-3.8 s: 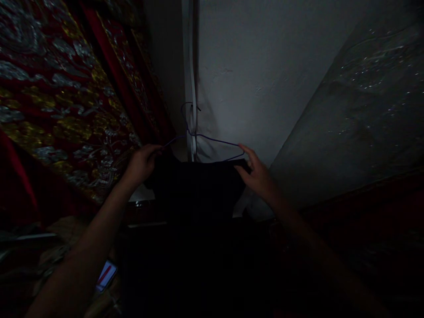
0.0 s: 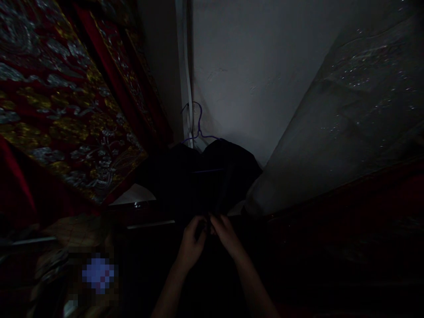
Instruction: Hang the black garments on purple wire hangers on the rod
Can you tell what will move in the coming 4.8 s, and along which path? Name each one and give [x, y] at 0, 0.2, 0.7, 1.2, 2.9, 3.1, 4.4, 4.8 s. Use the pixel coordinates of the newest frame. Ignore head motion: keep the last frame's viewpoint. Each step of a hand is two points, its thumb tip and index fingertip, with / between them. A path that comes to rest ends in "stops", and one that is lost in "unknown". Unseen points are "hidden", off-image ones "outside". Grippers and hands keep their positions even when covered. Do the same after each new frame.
black short-sleeved garment: [202, 208] [200, 209] [200, 208] [198, 208] [180, 215] [189, 233] [194, 231] [204, 235]
left hand: [206, 227]/[209, 223] [204, 226]/[206, 225] [203, 226]/[204, 231] [203, 226]/[205, 228] [128, 181]/[131, 187] [146, 200]/[150, 200] [148, 185]/[150, 186] [164, 156]/[170, 153]
right hand: [207, 214]/[210, 226] [204, 218]/[211, 227] [207, 217]/[208, 232] [207, 220]/[209, 232] [200, 194]/[198, 204] [212, 203]/[209, 210] [227, 167]/[235, 178] [241, 176]/[240, 164]

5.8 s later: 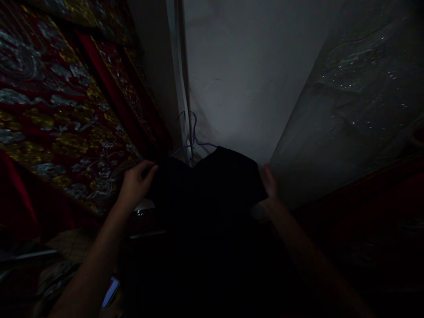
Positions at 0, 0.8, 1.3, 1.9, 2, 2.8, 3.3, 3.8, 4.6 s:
black short-sleeved garment: [209, 225] [175, 259] [184, 242] [205, 225] [205, 226] [194, 217] [189, 219] [193, 215] [189, 214]
purple wire hanger: [195, 148] [167, 182] [155, 172] [183, 149] stops
left hand: [158, 166]/[159, 164] [181, 197]/[185, 199] [153, 173]/[149, 167] [191, 214]/[190, 216] [193, 219]/[191, 223] [195, 234]/[197, 234] [194, 235]/[194, 239] [198, 236]/[200, 231] [193, 229]/[196, 228]
right hand: [258, 161]/[243, 167] [214, 256]/[199, 241] [218, 175]/[217, 181] [247, 158]/[243, 159] [248, 167]/[249, 165] [197, 226]/[202, 236] [203, 167]/[205, 176] [197, 227]/[203, 238] [198, 168]/[198, 177]

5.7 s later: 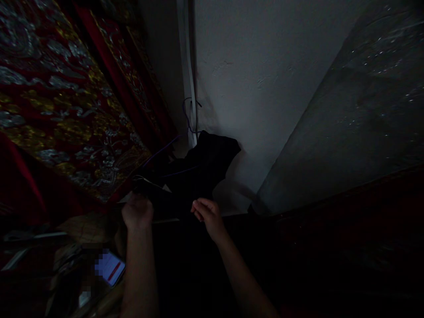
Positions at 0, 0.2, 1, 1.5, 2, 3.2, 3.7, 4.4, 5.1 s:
black short-sleeved garment: [185, 221] [194, 226] [209, 251] [190, 233] [191, 233] [201, 222] [215, 214] [212, 209] [207, 239]
purple wire hanger: [189, 137] [189, 137] [189, 137] [189, 137] [189, 137] [192, 141] [193, 136] [187, 129] [205, 179]
left hand: [139, 186]/[144, 191] [161, 200]/[164, 201] [196, 230]/[199, 232] [156, 193]/[156, 190] [157, 190]/[161, 186] [153, 158]/[156, 145] [178, 146]/[180, 136] [168, 144]/[167, 143] [207, 176]/[215, 174]
right hand: [195, 201]/[193, 213] [206, 197]/[205, 210] [215, 185]/[206, 185] [219, 165]/[222, 170] [219, 166]/[221, 172] [238, 155]/[236, 157] unknown

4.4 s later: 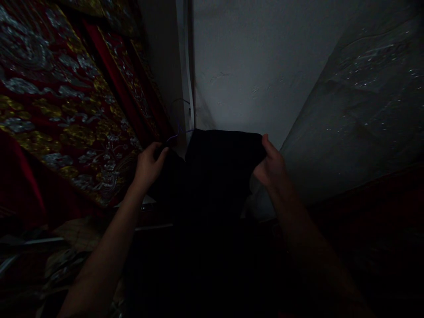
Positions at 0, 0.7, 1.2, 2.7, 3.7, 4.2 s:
black short-sleeved garment: [209, 212] [203, 240] [195, 209] [200, 205] [201, 218] [189, 225]
purple wire hanger: [185, 135] [200, 181] [195, 129] [198, 144] stops
left hand: [167, 149]/[166, 147] [204, 179]/[212, 177] [168, 193]/[164, 186] [208, 227]/[210, 230] [188, 159]/[190, 159] [148, 199]/[151, 200]

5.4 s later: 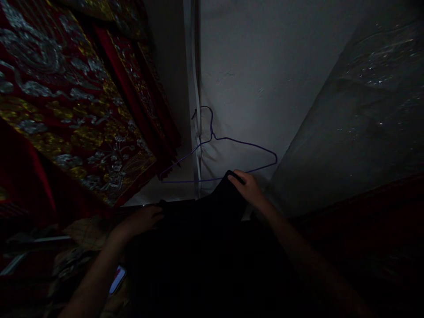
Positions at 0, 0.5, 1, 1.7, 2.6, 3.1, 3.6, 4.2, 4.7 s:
black short-sleeved garment: [192, 247] [208, 239] [206, 246] [206, 235] [218, 219] [215, 210] [184, 251] [195, 232] [212, 220]
purple wire hanger: [213, 148] [213, 148] [213, 148] [211, 149] [202, 144] [213, 135] [172, 173] [164, 158] [199, 144]
left hand: [163, 210]/[161, 209] [151, 184]/[158, 181] [153, 189]/[154, 195] [177, 158]/[184, 152] [179, 156]/[176, 147] [167, 154]/[167, 147] [187, 185]/[193, 183] [162, 157]/[158, 149] [198, 207]/[202, 195]
right hand: [228, 176]/[232, 184] [236, 174]/[240, 182] [234, 178]/[238, 186] [222, 190]/[220, 192] unknown

